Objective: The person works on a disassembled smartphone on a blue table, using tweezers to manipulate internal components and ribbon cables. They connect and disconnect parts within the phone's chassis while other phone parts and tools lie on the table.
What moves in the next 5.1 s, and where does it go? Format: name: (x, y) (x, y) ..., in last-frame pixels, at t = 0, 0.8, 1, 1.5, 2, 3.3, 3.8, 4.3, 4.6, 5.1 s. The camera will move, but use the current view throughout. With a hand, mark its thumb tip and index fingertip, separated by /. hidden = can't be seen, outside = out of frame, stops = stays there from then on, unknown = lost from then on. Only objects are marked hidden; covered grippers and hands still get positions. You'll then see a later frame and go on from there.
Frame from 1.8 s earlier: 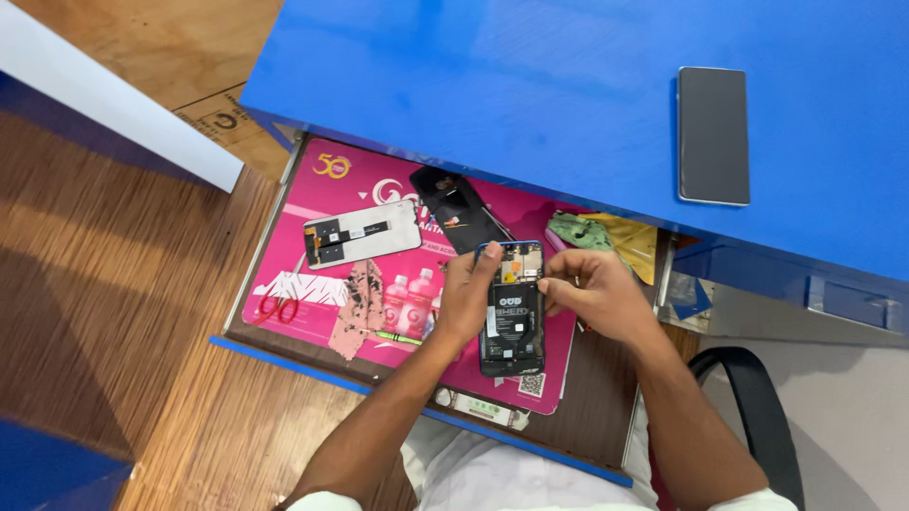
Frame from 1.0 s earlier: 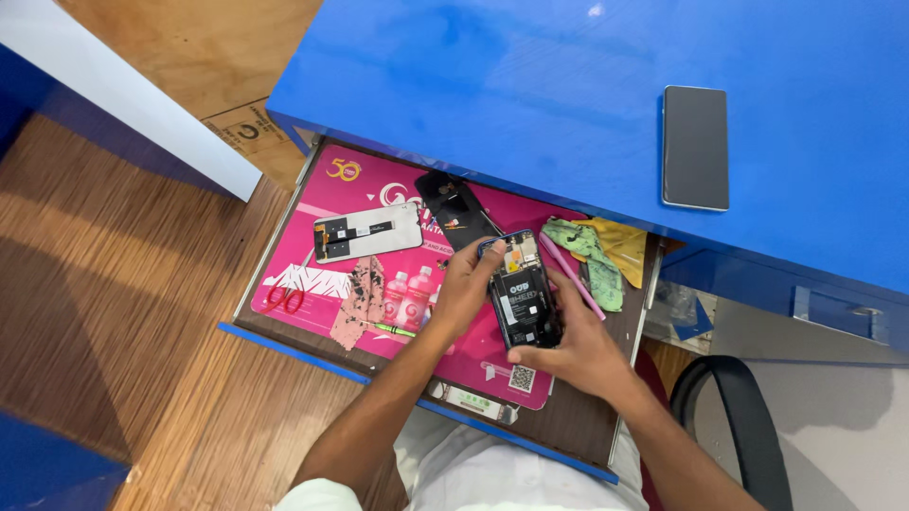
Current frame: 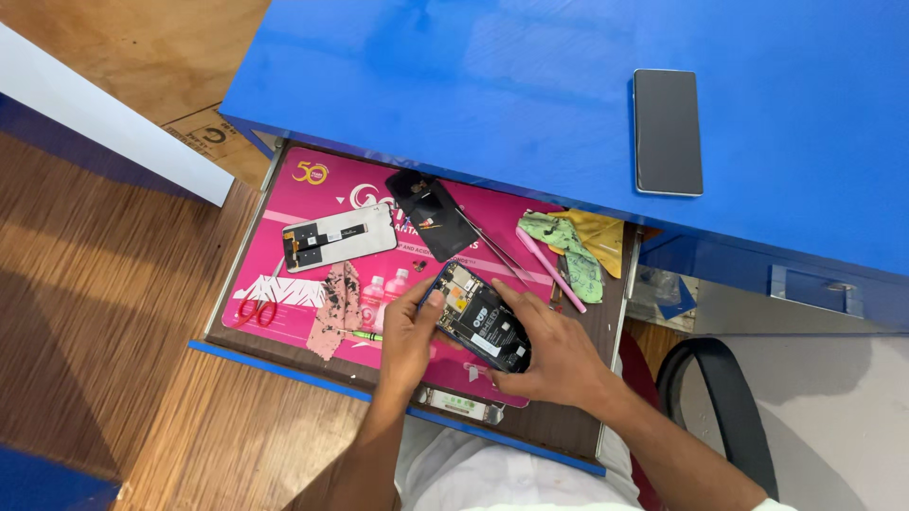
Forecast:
blue smartphone with exposed internals: (480, 317) (514, 304) (521, 302) (507, 304) (509, 307) (477, 298) (474, 311) (441, 311) (444, 295) (457, 290)
flat silver tweezers: hidden hidden hidden hidden hidden (305, 386) (450, 304) (588, 258) (581, 276) (554, 290)
left hand: (440, 294)/(455, 282) (423, 297)/(436, 287) (430, 300)/(438, 289) (447, 304)/(447, 286) (454, 308)/(452, 287) (411, 309)/(445, 289) (428, 293)/(477, 295) (365, 305)/(452, 276) (396, 279)/(452, 249) (433, 283)/(436, 259)
right hand: (494, 377)/(499, 277) (569, 327)/(505, 325) (578, 319)/(506, 321) (543, 361)/(500, 298) (543, 366)/(502, 297) (361, 408)/(329, 352) (472, 312)/(471, 299) (604, 244)/(596, 241) (571, 281)/(561, 257) (533, 302)/(533, 286)

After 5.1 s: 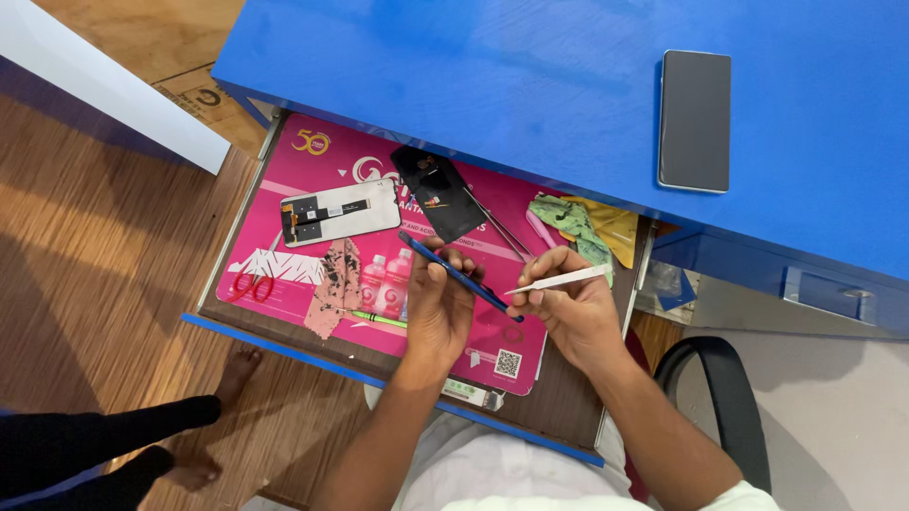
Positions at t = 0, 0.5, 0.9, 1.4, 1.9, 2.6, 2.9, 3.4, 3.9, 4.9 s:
blue smartphone with exposed internals: (459, 277) (448, 319) (442, 327) (461, 312) (459, 301) (451, 304) stops
flat silver tweezers: (560, 280) (525, 407) (530, 407) (568, 352) (550, 321) (533, 345) (526, 355) (522, 360) (519, 363) (524, 346)
left hand: (435, 269)/(438, 243) (394, 347)/(435, 293) (382, 361)/(439, 278) (424, 309)/(436, 297) (421, 286)/(439, 271) (416, 293)/(435, 287) stops
right hand: (538, 291)/(538, 274) (490, 379)/(496, 381) (495, 380)/(504, 383) (525, 333)/(543, 329) (519, 316)/(527, 305) (501, 341)/(512, 325) (495, 341)/(505, 334) (491, 343)/(499, 334) (490, 348)/(493, 336) (494, 338)/(500, 324)

